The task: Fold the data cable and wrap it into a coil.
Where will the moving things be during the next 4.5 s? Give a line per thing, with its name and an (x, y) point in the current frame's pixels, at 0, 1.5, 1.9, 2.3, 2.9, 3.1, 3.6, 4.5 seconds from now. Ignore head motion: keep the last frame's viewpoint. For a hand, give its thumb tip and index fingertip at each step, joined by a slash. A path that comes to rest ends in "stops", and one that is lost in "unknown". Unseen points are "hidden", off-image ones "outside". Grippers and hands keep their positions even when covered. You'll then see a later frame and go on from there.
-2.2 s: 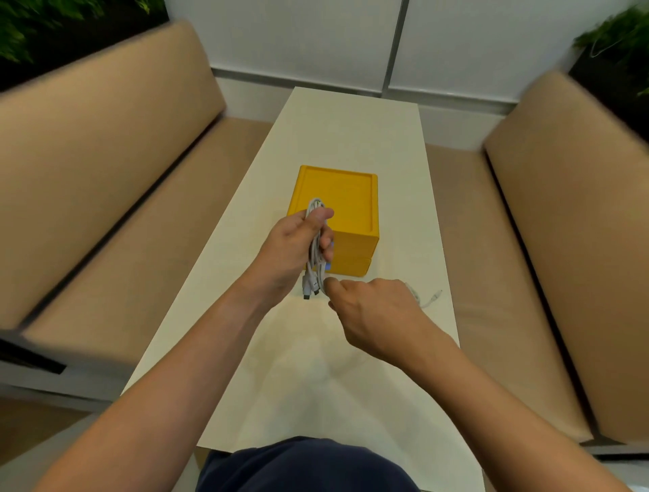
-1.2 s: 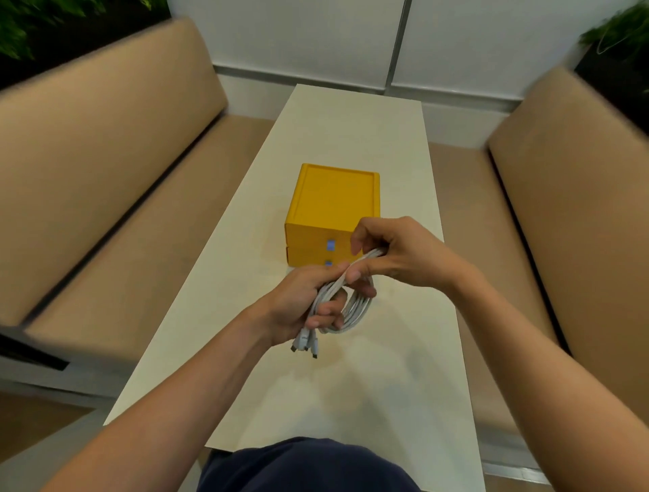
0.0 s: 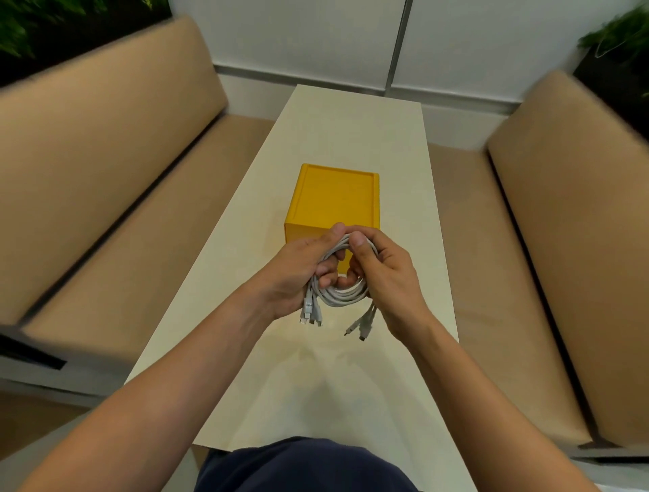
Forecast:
bundle of white data cables: (341, 276) (336, 265) (341, 265) (351, 264) (352, 259) (354, 271) (337, 281) (344, 259)
left hand: (342, 224)/(359, 247) (336, 222)/(345, 239) (342, 229)/(348, 243) (353, 222)/(350, 241) (365, 252)/(368, 238) (351, 257)/(360, 254) (338, 258)/(332, 280) (339, 228)/(347, 239)
right hand: (357, 234)/(342, 233) (349, 236)/(344, 214) (352, 236)/(347, 212) (391, 231)/(366, 203) (375, 241)/(356, 219) (374, 256)/(361, 218) (348, 267)/(337, 273) (353, 231)/(353, 232)

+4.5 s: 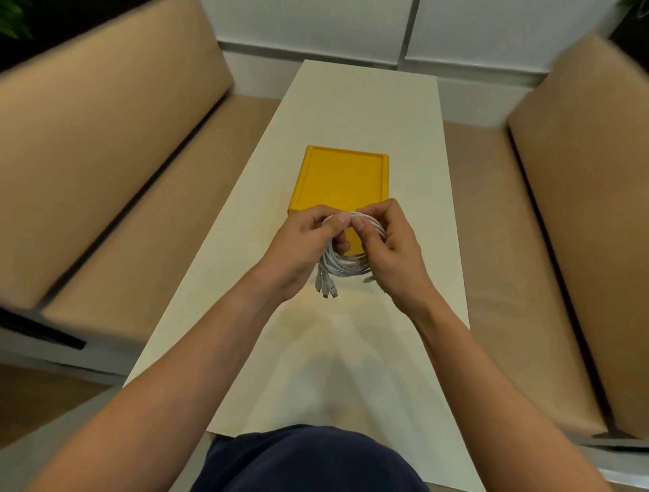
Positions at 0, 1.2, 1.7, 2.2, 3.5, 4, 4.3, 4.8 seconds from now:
bundle of white data cables: (348, 249) (347, 253) (352, 259) (343, 260) (344, 254) (337, 248) (345, 252) (335, 257)
left hand: (343, 215)/(352, 226) (342, 215)/(357, 213) (352, 219)/(361, 220) (337, 222)/(349, 218) (341, 192)/(336, 219) (329, 183)/(321, 213) (335, 201)/(348, 220) (323, 215)/(334, 221)
right hand: (357, 218)/(358, 219) (372, 227)/(362, 208) (377, 233)/(369, 216) (365, 234)/(356, 219) (363, 214)/(352, 211) (315, 284)/(344, 204) (332, 279)/(351, 213) (330, 267)/(352, 208)

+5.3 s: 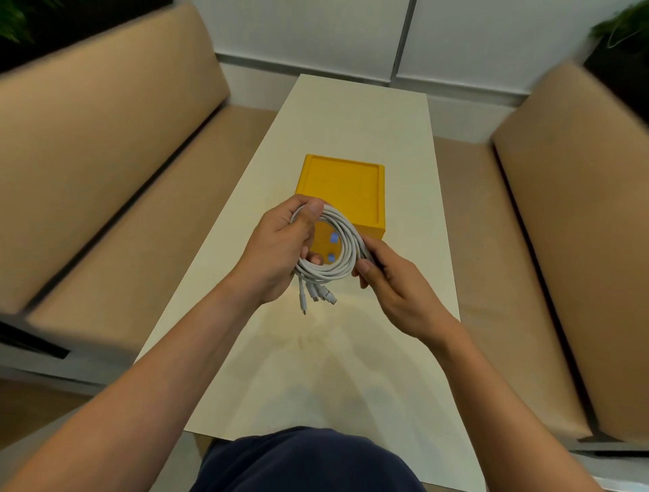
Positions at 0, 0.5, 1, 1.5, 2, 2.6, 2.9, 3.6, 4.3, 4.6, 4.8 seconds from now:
bundle of white data cables: (329, 248) (340, 249) (343, 240) (343, 247) (349, 250) (353, 252) (347, 238) (343, 233) (345, 235) (355, 232) (358, 240)
left hand: (316, 202)/(331, 212) (331, 200)/(344, 214) (334, 198)/(345, 209) (340, 202)/(350, 215) (346, 207)/(359, 218) (354, 210)/(367, 207) (346, 198)/(357, 199) (347, 191)/(359, 190) (346, 191)/(357, 191) (354, 189)/(363, 193) (356, 195)/(366, 199)
right hand: (360, 262)/(346, 241) (364, 246)/(350, 242) (372, 229)/(364, 217) (368, 243)/(354, 235) (365, 249)/(353, 231) (375, 257)/(349, 242) (378, 234)/(355, 228) (372, 241)/(350, 218) (358, 215)/(345, 191) (372, 195)/(360, 182) (373, 207)/(361, 193)

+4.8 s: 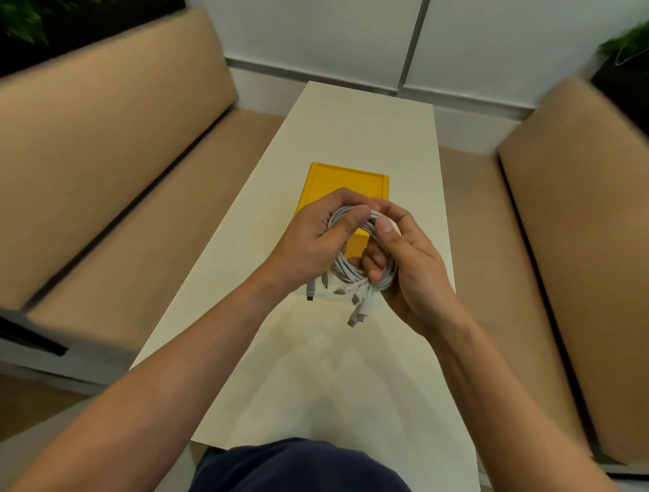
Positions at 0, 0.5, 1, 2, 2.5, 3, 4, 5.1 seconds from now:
bundle of white data cables: (360, 253) (350, 243) (347, 257) (351, 260) (343, 258) (350, 263) (344, 261) (354, 269)
left hand: (360, 208)/(370, 212) (353, 199)/(362, 201) (355, 214)/(365, 219) (355, 209)/(355, 213) (347, 209)/(347, 221) (353, 236)/(353, 234) (338, 222)/(354, 234) (325, 236)/(324, 232)
right hand: (377, 221)/(365, 205) (373, 226)/(378, 205) (353, 224)/(354, 197) (379, 219)/(365, 221) (360, 230)/(355, 203) (365, 237)/(357, 225) (368, 231)/(356, 225) (372, 237)/(359, 230)

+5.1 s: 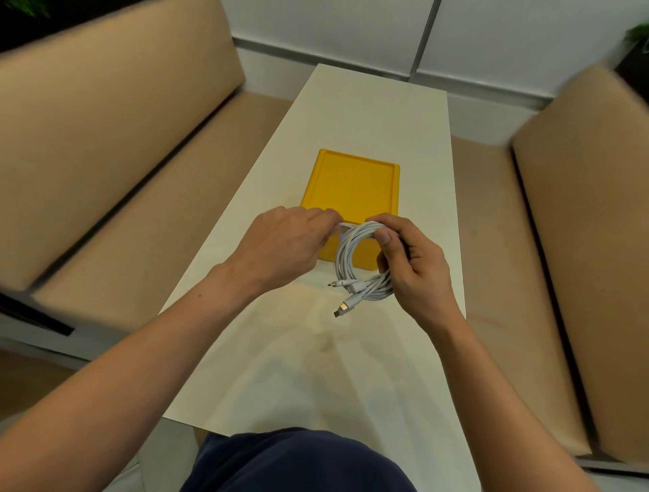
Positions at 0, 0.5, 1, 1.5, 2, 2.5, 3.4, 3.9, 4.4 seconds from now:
left hand: (334, 226)/(333, 223) (324, 228)/(329, 241) (295, 230)/(336, 240) (337, 255)/(355, 246) (333, 269)/(354, 258) (329, 264)/(340, 267) (340, 269)/(331, 265) (371, 263)/(350, 260) (374, 273)/(359, 276)
right hand: (383, 229)/(370, 222) (386, 229)/(373, 223) (370, 228)/(358, 224) (371, 223)/(358, 219) (365, 229)/(352, 227) (366, 235)/(351, 235) (366, 227)/(350, 228) (369, 226)/(352, 227) (379, 230)/(361, 231)

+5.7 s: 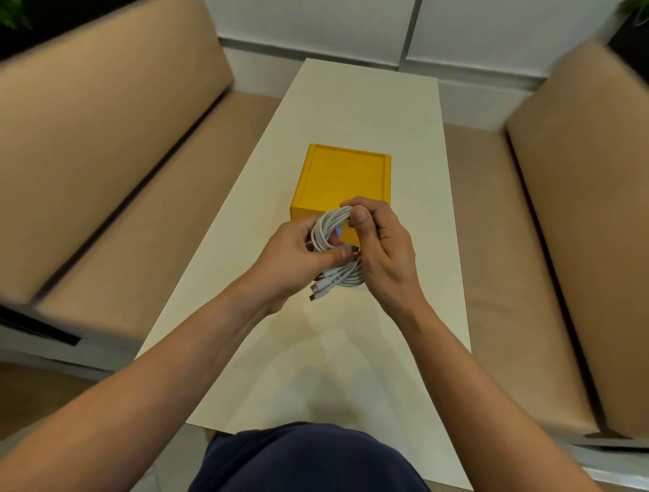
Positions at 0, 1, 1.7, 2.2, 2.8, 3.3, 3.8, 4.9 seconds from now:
bundle of white data cables: (338, 249) (343, 250) (335, 254) (344, 239) (338, 248) (330, 254) (315, 271) (336, 268)
left hand: (349, 249)/(337, 247) (347, 259)/(342, 253) (340, 263)/(335, 261) (344, 243)/(358, 237) (334, 238)/(345, 243) (318, 246)/(335, 243) (310, 234)/(328, 260) (338, 254)/(336, 234)
right hand: (360, 208)/(345, 204) (383, 186)/(356, 175) (350, 279)/(343, 248) (364, 256)/(351, 216) (357, 264)/(347, 236) (330, 277)/(335, 252) (328, 251)/(312, 194) (340, 242)/(332, 225)

